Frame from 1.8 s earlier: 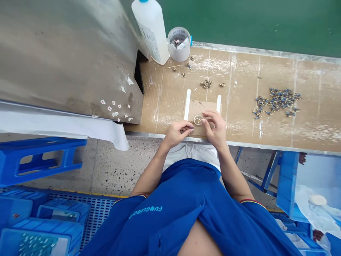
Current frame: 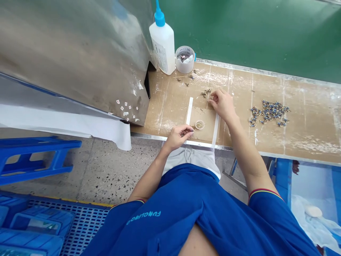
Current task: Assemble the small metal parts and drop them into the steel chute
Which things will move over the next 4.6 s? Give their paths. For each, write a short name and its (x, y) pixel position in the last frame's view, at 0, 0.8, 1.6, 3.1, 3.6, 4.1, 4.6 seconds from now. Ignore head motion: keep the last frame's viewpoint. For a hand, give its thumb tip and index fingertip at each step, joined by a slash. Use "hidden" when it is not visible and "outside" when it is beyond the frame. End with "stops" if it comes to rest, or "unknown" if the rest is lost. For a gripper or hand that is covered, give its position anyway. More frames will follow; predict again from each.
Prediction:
small metal fitting: hidden hidden (214, 132) (197, 137) (198, 137) (198, 136) (197, 134)
left hand: (193, 133)/(193, 133) (194, 133)/(193, 133) (196, 135)/(195, 138) (195, 136)/(193, 141) (196, 137)/(194, 141) (196, 136)/(195, 140) (196, 133)/(196, 138)
right hand: (209, 101)/(209, 98) (196, 95)/(197, 96) (214, 128)/(216, 129) (196, 137)/(199, 140) (196, 137)/(199, 140) (196, 137)/(199, 140) (197, 134)/(198, 138)

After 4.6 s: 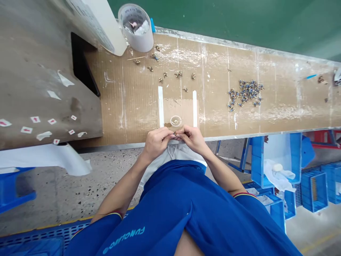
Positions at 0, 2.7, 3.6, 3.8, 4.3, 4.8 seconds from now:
small purple bead part: hidden hidden (156, 138) (161, 136) (171, 134) (173, 134)
left hand: (174, 133)/(175, 138) outside (156, 142)/(160, 135) (161, 138)/(165, 132) (174, 135)/(174, 134) (176, 136)/(177, 134)
right hand: (175, 134)/(177, 138) (246, 110)/(248, 111) (249, 109)/(249, 110) (252, 109)/(251, 111) (181, 120)/(179, 122) (184, 119)/(183, 123)

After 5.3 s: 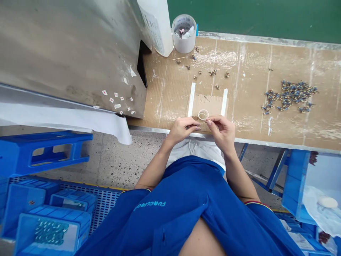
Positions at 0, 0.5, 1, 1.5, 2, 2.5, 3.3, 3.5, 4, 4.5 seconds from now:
thin glue applicator stick: (205, 121) (203, 122) (202, 122) (215, 112) hidden hidden hidden hidden hidden hidden
right hand: (207, 121)/(205, 122) (205, 122)/(202, 124) (204, 122)/(201, 125) (215, 112)/(212, 114) (226, 86)/(226, 84) (226, 81)/(223, 80) (229, 85)/(224, 81) (230, 83)/(224, 81) (228, 83)/(225, 82) (221, 74)/(218, 72)

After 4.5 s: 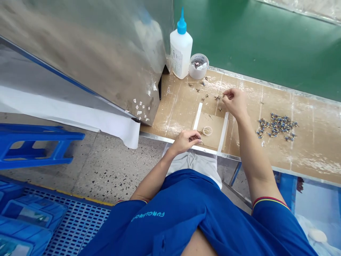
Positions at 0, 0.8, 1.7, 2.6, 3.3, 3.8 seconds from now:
right hand: (224, 100)/(221, 97) (211, 95)/(206, 95) (209, 141)/(209, 140) (203, 142)/(204, 144) (206, 142)/(205, 143) (203, 143)/(205, 146)

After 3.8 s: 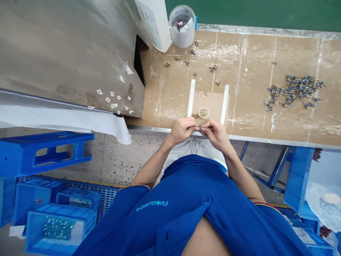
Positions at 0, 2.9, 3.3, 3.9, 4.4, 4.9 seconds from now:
small purple bead part: hidden hidden hidden (175, 136) (188, 132) (197, 129)
right hand: (199, 129)/(203, 131) (292, 116)/(294, 113) (294, 116)/(295, 113) (293, 119)/(295, 115) (298, 117)/(298, 115) (218, 115)/(218, 111)

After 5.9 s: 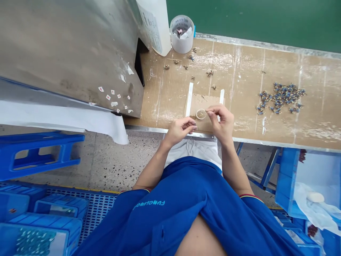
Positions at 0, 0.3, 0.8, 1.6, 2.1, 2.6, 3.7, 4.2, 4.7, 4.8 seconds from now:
thin glue applicator stick: (206, 112) (203, 119) (200, 120) (210, 117) hidden hidden hidden hidden hidden hidden
small metal fitting: hidden hidden hidden hidden hidden hidden (218, 109) (212, 121) (212, 125) (208, 126)
right hand: (207, 111)/(205, 115) (207, 118)/(204, 121) (204, 120)/(201, 123) (211, 115)/(209, 117) (208, 102)/(209, 93) (212, 74)/(210, 75) (217, 109)/(216, 105) (212, 119)/(211, 121) (210, 124)/(214, 122) (205, 127)/(210, 124)

